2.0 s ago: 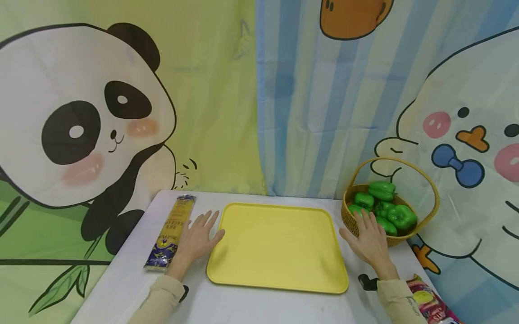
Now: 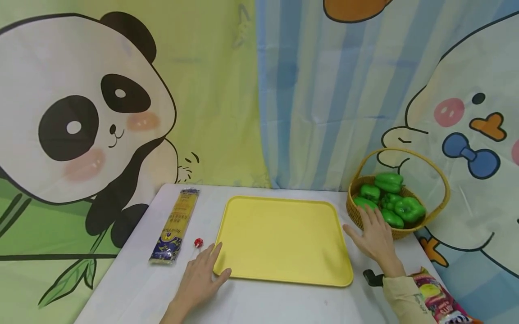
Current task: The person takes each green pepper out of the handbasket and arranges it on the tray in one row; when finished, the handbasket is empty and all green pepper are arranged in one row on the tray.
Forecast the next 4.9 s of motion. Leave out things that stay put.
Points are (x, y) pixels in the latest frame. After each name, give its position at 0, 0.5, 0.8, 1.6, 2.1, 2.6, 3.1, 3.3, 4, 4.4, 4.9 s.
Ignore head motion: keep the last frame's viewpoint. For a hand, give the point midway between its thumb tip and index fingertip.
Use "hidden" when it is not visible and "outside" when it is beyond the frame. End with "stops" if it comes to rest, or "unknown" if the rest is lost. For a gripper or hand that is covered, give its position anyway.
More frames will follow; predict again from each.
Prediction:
right hand: (351, 216) (354, 219) (354, 219) (371, 208) (381, 196) (391, 184) (395, 181) stops

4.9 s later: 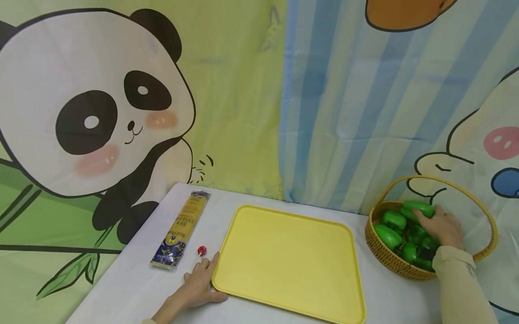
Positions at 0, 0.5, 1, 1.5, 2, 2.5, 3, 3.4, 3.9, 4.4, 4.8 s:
green bell pepper: (418, 211) (417, 210) (416, 210) (418, 211) (417, 212) (416, 216) (407, 220) (388, 222) (353, 228) (323, 231) (300, 238)
right hand: (429, 209) (426, 211) (423, 210) (425, 211) (425, 212) (423, 216) (416, 222) (395, 226) (358, 232) (327, 235) (301, 241)

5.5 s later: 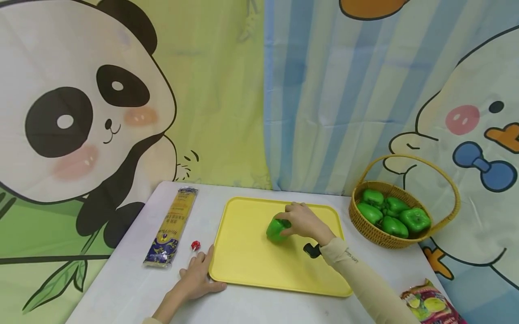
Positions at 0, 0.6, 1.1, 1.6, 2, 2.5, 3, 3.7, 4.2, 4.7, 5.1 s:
green bell pepper: (278, 229) (274, 228) (271, 225) (266, 226) (248, 226) (229, 220) stops
right hand: (276, 230) (268, 227) (267, 226) (261, 227) (244, 226) (224, 224) (219, 223) (220, 223) (220, 221) (230, 219) (254, 217)

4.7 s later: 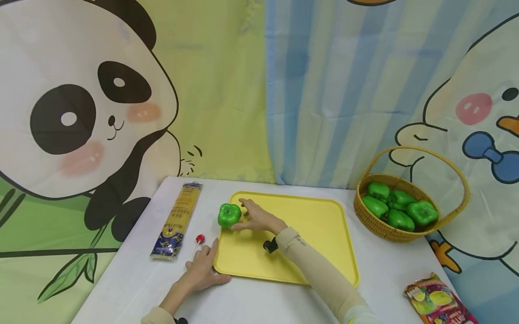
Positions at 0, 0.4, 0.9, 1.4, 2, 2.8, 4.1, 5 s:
green bell pepper: (400, 220) (400, 220) (400, 220) (400, 220) (400, 220) (400, 218) (398, 216) (392, 210)
right hand: (233, 214) (257, 211) (292, 215) (335, 201) (392, 200) (398, 211) (395, 212) (389, 203)

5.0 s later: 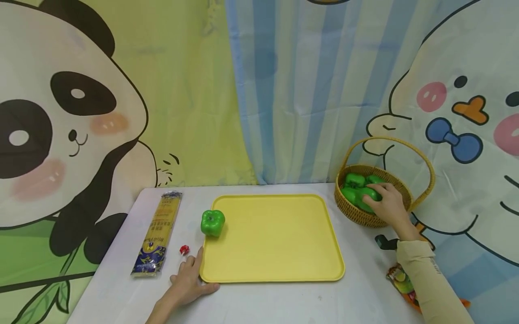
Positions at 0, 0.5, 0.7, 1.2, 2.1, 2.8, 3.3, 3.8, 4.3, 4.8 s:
green bell pepper: (369, 199) (349, 200) (346, 202) (336, 203) (324, 200) (323, 202) (313, 211) (300, 222) (292, 221) (269, 221)
right hand: (366, 192) (348, 195) (343, 196) (332, 196) (321, 194) (315, 198) (304, 207) (290, 220) (284, 220) (262, 222)

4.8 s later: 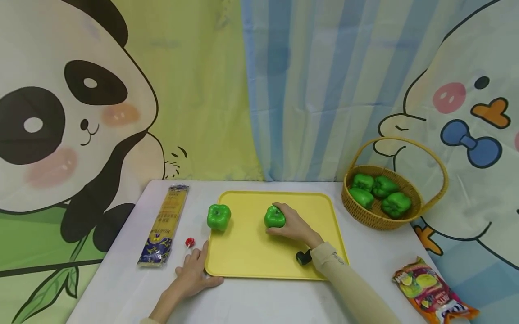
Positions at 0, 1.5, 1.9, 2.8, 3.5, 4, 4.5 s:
green bell pepper: (275, 218) (240, 218) stops
right hand: (268, 218) (234, 217) (233, 217) (245, 215) (289, 203) (330, 199) (360, 194)

